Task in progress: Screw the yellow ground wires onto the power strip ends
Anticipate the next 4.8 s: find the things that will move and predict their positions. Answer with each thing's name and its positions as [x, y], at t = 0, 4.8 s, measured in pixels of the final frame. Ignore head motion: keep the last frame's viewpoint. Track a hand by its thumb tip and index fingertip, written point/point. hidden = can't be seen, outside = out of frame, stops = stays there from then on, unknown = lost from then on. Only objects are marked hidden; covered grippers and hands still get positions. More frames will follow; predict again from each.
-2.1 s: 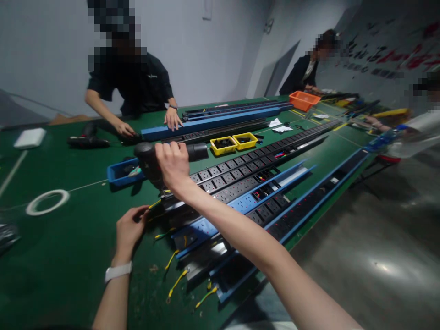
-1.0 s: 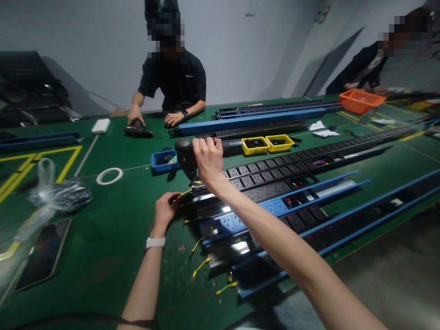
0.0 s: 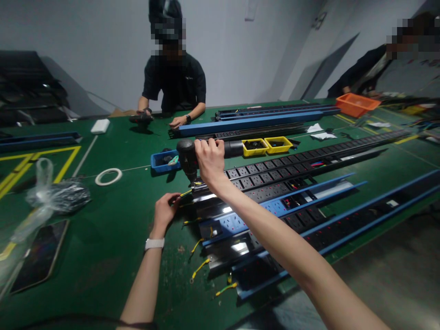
left hand: [180, 198]/[181, 195] [129, 203]/[129, 196]

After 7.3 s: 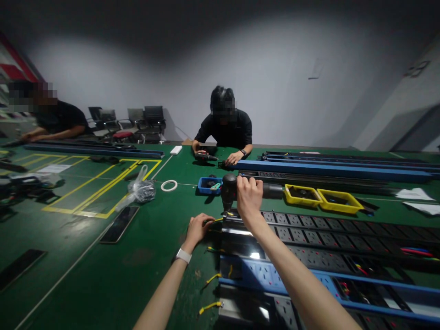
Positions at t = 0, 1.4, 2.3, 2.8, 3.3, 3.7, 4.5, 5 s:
black cordless screwdriver: [244, 190] [242, 190] [236, 189] [239, 186] [242, 187] [241, 187] [238, 187] [234, 190]
left hand: [214, 221]/[215, 220] [209, 230]/[206, 232] [209, 231]/[207, 231] [207, 230]/[208, 232] [207, 241]/[204, 242] [208, 248]/[209, 247] [208, 252]/[208, 252] [206, 251]/[207, 251]
right hand: [242, 185]/[240, 184] [238, 185]/[237, 185] [233, 184]/[231, 184] [235, 183]/[233, 183] [238, 183]/[236, 182] [237, 182]/[235, 182] [235, 183]/[233, 183] [230, 185]/[228, 185]

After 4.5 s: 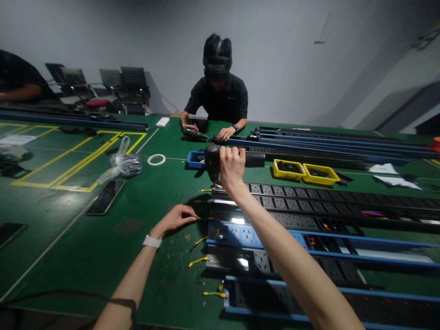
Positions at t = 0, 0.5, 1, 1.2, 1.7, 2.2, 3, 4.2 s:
black cordless screwdriver: [228, 159] [223, 161] [224, 159] [226, 160] [228, 159] [236, 161] [237, 162] [230, 158]
left hand: [197, 219]/[197, 220] [195, 219]/[197, 218] [196, 218]/[197, 218] [194, 212]/[194, 213] [198, 190]/[199, 186] [202, 192]/[202, 192] stops
right hand: [224, 154]/[222, 155] [219, 155]/[217, 156] [220, 155]/[218, 156] [222, 155]/[220, 155] [226, 154]/[224, 154] [233, 156]/[231, 155] [234, 156]/[232, 155] [226, 153]/[225, 154]

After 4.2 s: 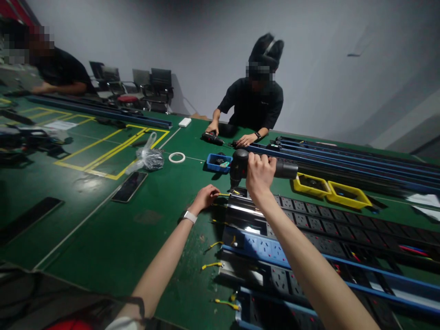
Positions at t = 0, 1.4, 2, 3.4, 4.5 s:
black cordless screwdriver: [256, 167] [265, 169] [265, 170] [262, 168] [258, 166]
right hand: [253, 161]/[250, 162] [264, 165]/[261, 164] [261, 165]/[259, 163] [258, 163]/[256, 162] [255, 160]/[252, 160]

